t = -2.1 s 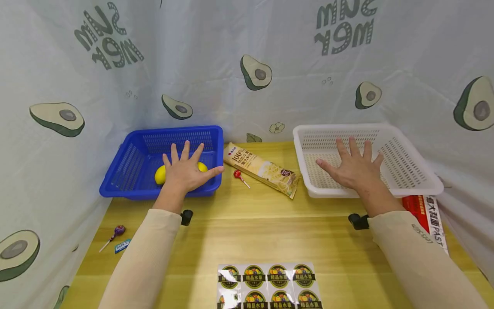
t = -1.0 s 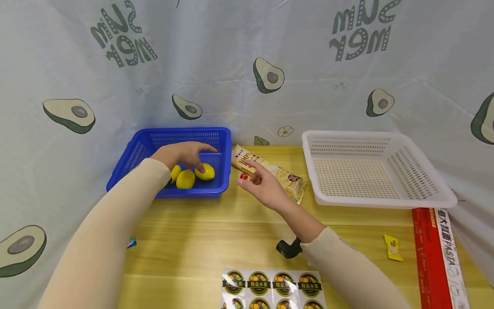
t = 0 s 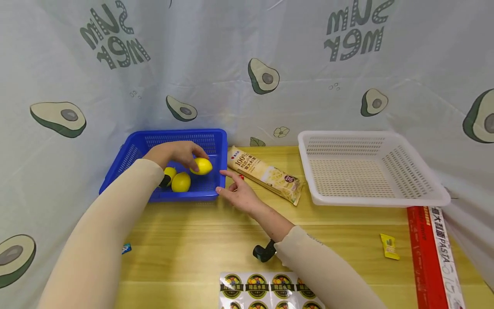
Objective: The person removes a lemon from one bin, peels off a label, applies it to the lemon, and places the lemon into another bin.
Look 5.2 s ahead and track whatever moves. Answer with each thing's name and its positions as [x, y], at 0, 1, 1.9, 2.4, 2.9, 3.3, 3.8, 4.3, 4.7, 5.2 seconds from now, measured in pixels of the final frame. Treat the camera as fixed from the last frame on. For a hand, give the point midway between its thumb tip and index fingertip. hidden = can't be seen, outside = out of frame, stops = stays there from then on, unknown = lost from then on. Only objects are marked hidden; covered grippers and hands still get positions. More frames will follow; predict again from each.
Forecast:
yellow lemon: [201, 167] [232, 211] [271, 229] [279, 222] stops
round black fruit label: [309, 286] [309, 286] [309, 286] [288, 269] [285, 268] [285, 269] [285, 269] [286, 270] [286, 271] [290, 250]
white sheet of round labels: [269, 295] [269, 295] [266, 288] [252, 280] stops
left hand: [212, 165] [243, 212] [279, 228] [275, 268] [284, 267] [287, 265] [288, 266] [288, 266] [287, 270] [290, 251]
right hand: [226, 181] [275, 218] [307, 275] [294, 266] [293, 264] [293, 265] [293, 265] [294, 263] [297, 264] [304, 244]

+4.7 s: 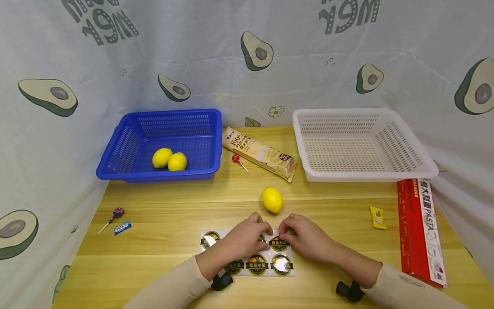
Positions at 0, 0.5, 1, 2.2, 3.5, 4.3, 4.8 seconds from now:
yellow lemon: [272, 200] [272, 200] [272, 200] [273, 202] [257, 174] stops
round black fruit label: [279, 243] [282, 222] [276, 207] [272, 195] [257, 175] stops
left hand: [280, 244] [283, 226] [277, 210] [274, 199] [258, 181] stops
right hand: [290, 238] [297, 219] [292, 203] [285, 187] [276, 169] stops

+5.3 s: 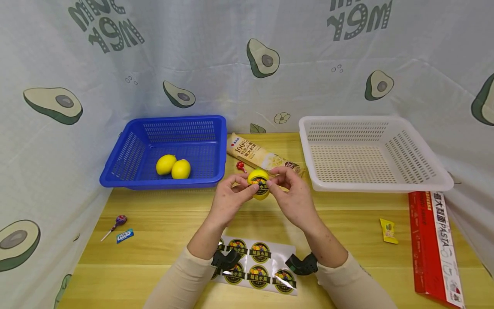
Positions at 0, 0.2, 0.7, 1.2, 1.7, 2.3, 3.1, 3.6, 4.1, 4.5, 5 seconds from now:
yellow lemon: [259, 184] [259, 185] [258, 185] [269, 188] [268, 190] [252, 188] [249, 194] [247, 195] [259, 195] stops
round black fruit label: [261, 186] [261, 186] [260, 187] [270, 192] [268, 193] [252, 193] [247, 200] [245, 200] [258, 199] stops
left hand: [262, 188] [261, 183] [264, 181] [274, 186] [272, 187] [262, 177] [263, 184] [251, 179] [268, 181] stops
right hand: [277, 179] [278, 179] [277, 177] [272, 178] [279, 179] [262, 185] [256, 194] [255, 194] [265, 187] [272, 183] [266, 189]

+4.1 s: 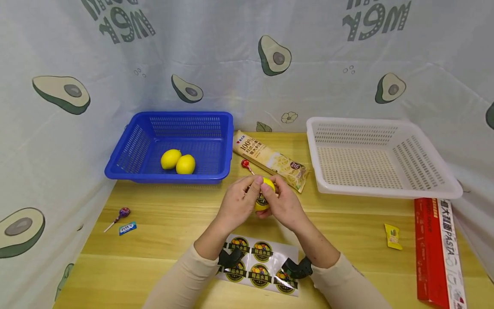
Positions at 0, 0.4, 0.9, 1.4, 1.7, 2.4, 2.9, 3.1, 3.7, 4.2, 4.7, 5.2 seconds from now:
round black fruit label: [262, 198] [264, 198] [263, 199] [260, 199] [260, 202] [267, 204] [271, 203] [271, 202] [269, 203] [267, 201] [261, 197] [264, 192]
left hand: [273, 180] [274, 181] [273, 182] [275, 183] [282, 205] [284, 195] [283, 192] [281, 190] [286, 188] [278, 182] [277, 178] [272, 177]

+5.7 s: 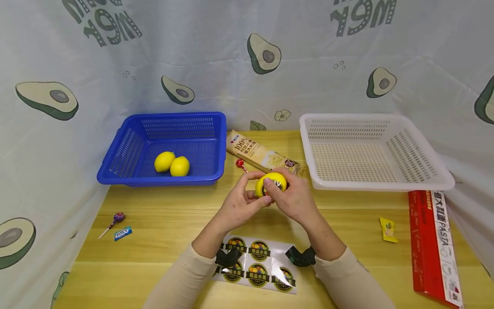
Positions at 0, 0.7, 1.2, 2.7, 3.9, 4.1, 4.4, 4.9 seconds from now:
yellow lemon: [272, 186] [261, 189] [252, 187] [268, 196] [331, 165] [331, 164] [330, 164] [326, 173]
round black fruit label: [273, 186] [260, 191] [250, 185] [267, 195] [333, 161] [334, 160] [333, 164] [326, 167]
left hand: [277, 188] [272, 185] [267, 179] [286, 196] [347, 164] [347, 164] [347, 164] [312, 176]
right hand: [276, 179] [277, 177] [271, 184] [377, 181] [378, 182] [377, 182] [377, 182] [351, 183]

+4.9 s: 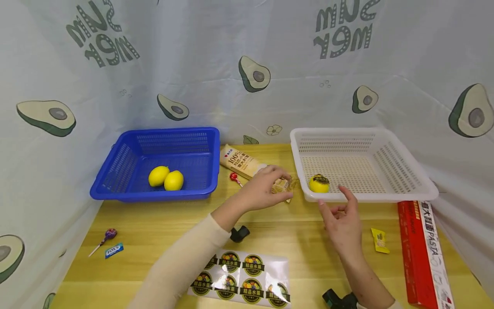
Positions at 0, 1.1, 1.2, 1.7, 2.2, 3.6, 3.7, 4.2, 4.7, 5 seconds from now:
yellow lemon: [174, 181] [174, 181] [174, 181] [174, 181] [172, 176] [244, 228] [250, 228] stops
left hand: [302, 186] [185, 177] [184, 178] [184, 182] [184, 177] [256, 230] [261, 230] [266, 226] [259, 227] [250, 255]
right hand: [339, 193] [215, 176] [215, 177] [216, 178] [215, 178] [269, 256] [269, 263] [262, 267] stops

